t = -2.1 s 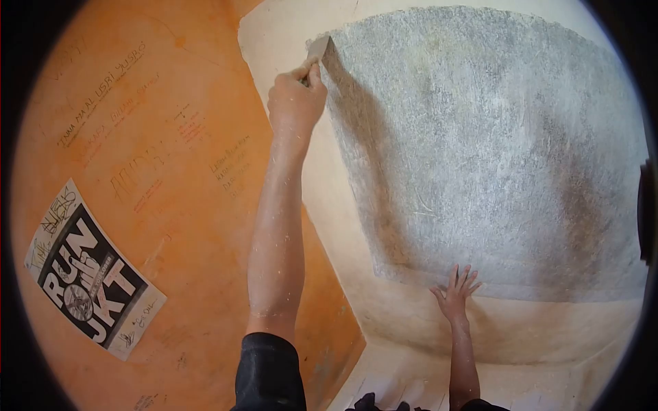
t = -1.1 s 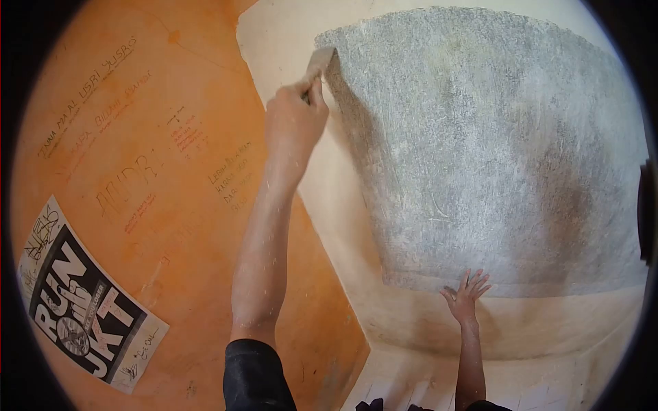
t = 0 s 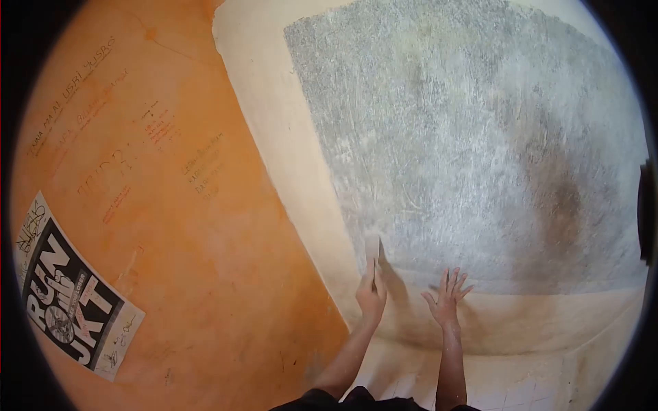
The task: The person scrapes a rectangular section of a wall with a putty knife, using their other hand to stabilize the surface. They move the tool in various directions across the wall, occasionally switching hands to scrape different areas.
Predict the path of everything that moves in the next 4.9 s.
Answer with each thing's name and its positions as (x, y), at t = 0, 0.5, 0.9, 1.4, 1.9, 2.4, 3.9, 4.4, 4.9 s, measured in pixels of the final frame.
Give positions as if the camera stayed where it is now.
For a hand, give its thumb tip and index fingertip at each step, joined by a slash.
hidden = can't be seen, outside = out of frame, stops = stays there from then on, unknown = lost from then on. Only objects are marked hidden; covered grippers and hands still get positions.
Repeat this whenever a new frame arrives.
metal putty knife: (372, 259) (301, 106) (348, 218) (354, 186) (304, 42) (329, 151) outside (440, 54) (469, 17)
left hand: (376, 266)/(369, 250) (308, 119)/(302, 104) (354, 234)/(344, 218) (361, 207)/(350, 188) (312, 56)/(310, 50) (335, 172)/(328, 158) (366, 13)/(359, 8) (447, 73)/(435, 57) (482, 43)/(466, 29)

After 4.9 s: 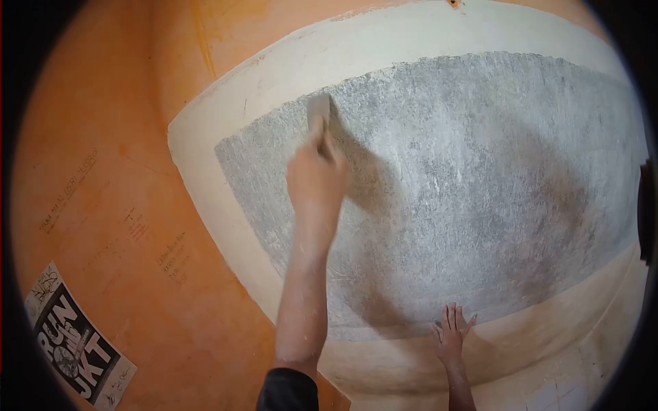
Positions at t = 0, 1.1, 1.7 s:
metal putty knife: (319, 118) (380, 188) (381, 147)
left hand: (327, 140)/(324, 127) (380, 212)/(384, 200) (310, 301)/(294, 285)
right hand: (432, 329)/(445, 309) (382, 250)/(395, 207) (383, 171)/(391, 151)

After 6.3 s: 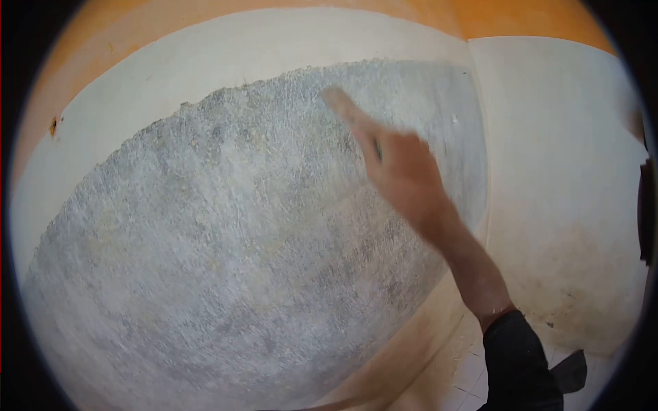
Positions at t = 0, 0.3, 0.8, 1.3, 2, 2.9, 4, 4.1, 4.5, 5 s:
metal putty knife: (347, 112) (338, 101) (302, 92) (250, 117) (202, 126) (156, 174) (138, 188) (126, 171) (121, 184) (106, 193)
left hand: (229, 409)/outside outside (218, 364)/(185, 351) (242, 364)/(196, 346) unknown
right hand: (357, 124)/(355, 117) (354, 124)/(355, 125) (306, 107)/(314, 112) (248, 137)/(274, 147) (200, 143)/(234, 164) (155, 198)/(184, 195) (139, 218)/(172, 222) (120, 198)/(157, 196) (118, 215)/(154, 221) (108, 229)/(142, 231)

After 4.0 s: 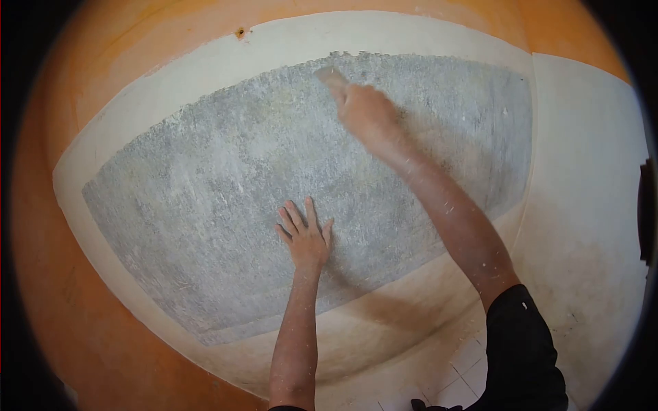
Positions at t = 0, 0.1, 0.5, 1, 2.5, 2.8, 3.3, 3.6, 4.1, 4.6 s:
metal putty knife: (335, 83) (332, 74) (325, 78) (312, 79) (275, 88) (275, 85) (281, 82) (277, 90) (268, 88) (265, 86)
right hand: (337, 94)/(343, 106) (331, 82)/(339, 91) (324, 90)/(333, 102) (311, 95)/(322, 105) (272, 97)/(288, 93) (274, 91)/(290, 90) (281, 89)/(298, 91) (273, 100)/(289, 97) (262, 97)/(283, 99) (253, 96)/(281, 103)

